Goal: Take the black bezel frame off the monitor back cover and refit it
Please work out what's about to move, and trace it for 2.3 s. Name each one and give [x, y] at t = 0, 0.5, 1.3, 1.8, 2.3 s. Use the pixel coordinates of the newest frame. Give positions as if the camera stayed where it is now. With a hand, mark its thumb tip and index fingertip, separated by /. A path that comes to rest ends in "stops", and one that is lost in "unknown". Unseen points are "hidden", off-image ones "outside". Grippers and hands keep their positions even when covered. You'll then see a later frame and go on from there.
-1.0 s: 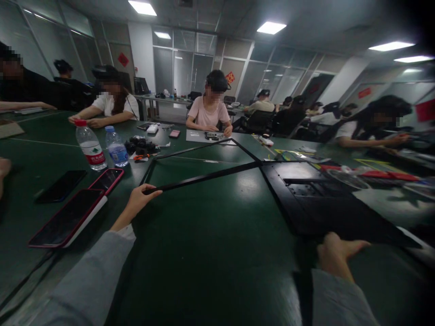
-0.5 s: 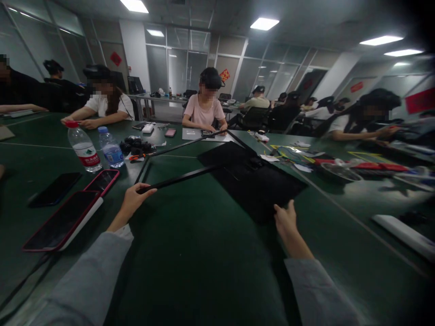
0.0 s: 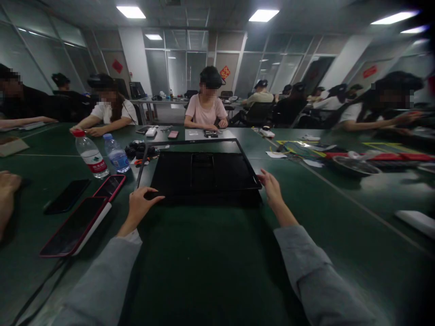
black monitor bezel frame: [198, 163] [204, 177] [203, 175] [198, 177] [197, 176]
left hand: [162, 195]/[156, 192] [170, 201]/[166, 196] [162, 192]/[158, 185] [149, 190]/[146, 187] [147, 191]/[145, 190]
right hand: [263, 173]/[257, 171] [258, 191]/[259, 183] [254, 188]/[256, 181] [250, 186]/[251, 179] [248, 183]/[248, 176]

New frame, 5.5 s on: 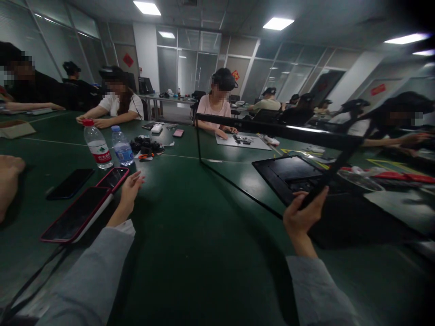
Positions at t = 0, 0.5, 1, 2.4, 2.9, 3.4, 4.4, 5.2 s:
black monitor bezel frame: [258, 161] [200, 178] [197, 185] [200, 181] [200, 177] [198, 168] [203, 172] [203, 179]
black monitor back cover: [316, 193] [316, 193] [316, 193] [316, 193] [301, 187] [290, 183] [203, 178] [203, 180]
left hand: [143, 178]/[140, 173] [153, 183]/[149, 181] [152, 190]/[148, 188] [167, 199]/[161, 196] [166, 196]/[160, 194] [164, 193]/[158, 190] [168, 197]/[163, 192] [170, 203]/[165, 198]
right hand: [299, 196]/[322, 187] [253, 193]/[256, 185] [249, 195]/[247, 188] unknown

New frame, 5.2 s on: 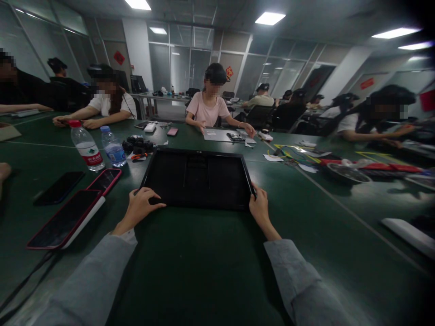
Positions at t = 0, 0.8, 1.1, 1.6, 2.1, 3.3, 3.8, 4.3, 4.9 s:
black monitor bezel frame: [196, 177] [196, 176] [196, 177] [195, 176] [198, 186] hidden hidden [321, 169] [213, 166]
black monitor back cover: [196, 178] [196, 177] [196, 178] [194, 177] [198, 186] hidden hidden [314, 191] [314, 191]
left hand: [163, 204]/[158, 198] [146, 186]/[143, 182] [146, 184]/[143, 182] [146, 185]/[143, 184] [147, 184]/[143, 189] [138, 186]/[135, 187] [138, 186]/[135, 189] [138, 186]/[135, 188] [146, 182]/[137, 172]

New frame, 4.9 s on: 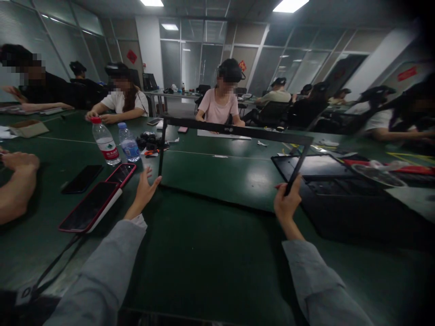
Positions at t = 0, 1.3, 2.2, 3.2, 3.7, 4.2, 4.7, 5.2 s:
black monitor bezel frame: [226, 164] [204, 180] [204, 179] [205, 177] [209, 169] [210, 159] [207, 166] [213, 169]
black monitor back cover: [336, 192] [336, 192] [336, 192] [336, 192] [290, 184] [249, 178] [213, 172] [213, 172]
left hand: [160, 177]/[151, 167] [155, 183]/[153, 180] [156, 182]/[155, 180] [174, 195]/[167, 191] [172, 191]/[166, 187] [170, 187]/[164, 184] [171, 189]/[165, 185] [176, 193]/[171, 188]
right hand: [283, 184]/[300, 173] [255, 192]/[256, 187] [257, 191]/[256, 186] [393, 229]/[429, 217] unknown

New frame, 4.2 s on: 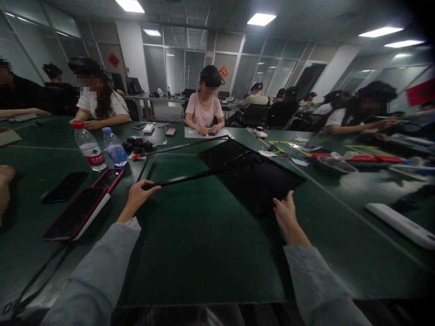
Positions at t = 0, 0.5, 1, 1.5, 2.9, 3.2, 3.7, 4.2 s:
black monitor bezel frame: [196, 158] [195, 165] [200, 167] [199, 174] [196, 170] [196, 170] [195, 170] [198, 177]
black monitor back cover: [233, 173] [200, 169] [200, 169] [199, 173] [196, 170] [196, 170] [195, 171] [198, 178]
left hand: [159, 187]/[153, 185] [161, 189]/[154, 186] [166, 193]/[161, 188] [166, 194]/[163, 190] [154, 177]/[148, 170] [171, 183]/[165, 173] [150, 179]/[144, 174] [150, 180]/[146, 177]

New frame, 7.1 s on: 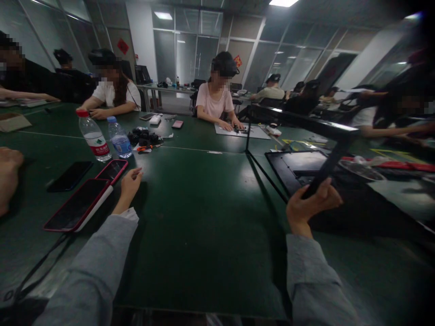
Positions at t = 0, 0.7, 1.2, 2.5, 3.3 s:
black monitor bezel frame: [287, 158] [206, 163] [199, 171] stops
left hand: [142, 173]/[141, 169] [150, 173]/[148, 171] [148, 177]/[145, 176] [151, 179]/[153, 174] [167, 190]/[163, 186]
right hand: [304, 189]/[328, 177] [256, 175]/[262, 168] [247, 185]/[247, 176] [250, 187]/[250, 178] [251, 187]/[249, 178]

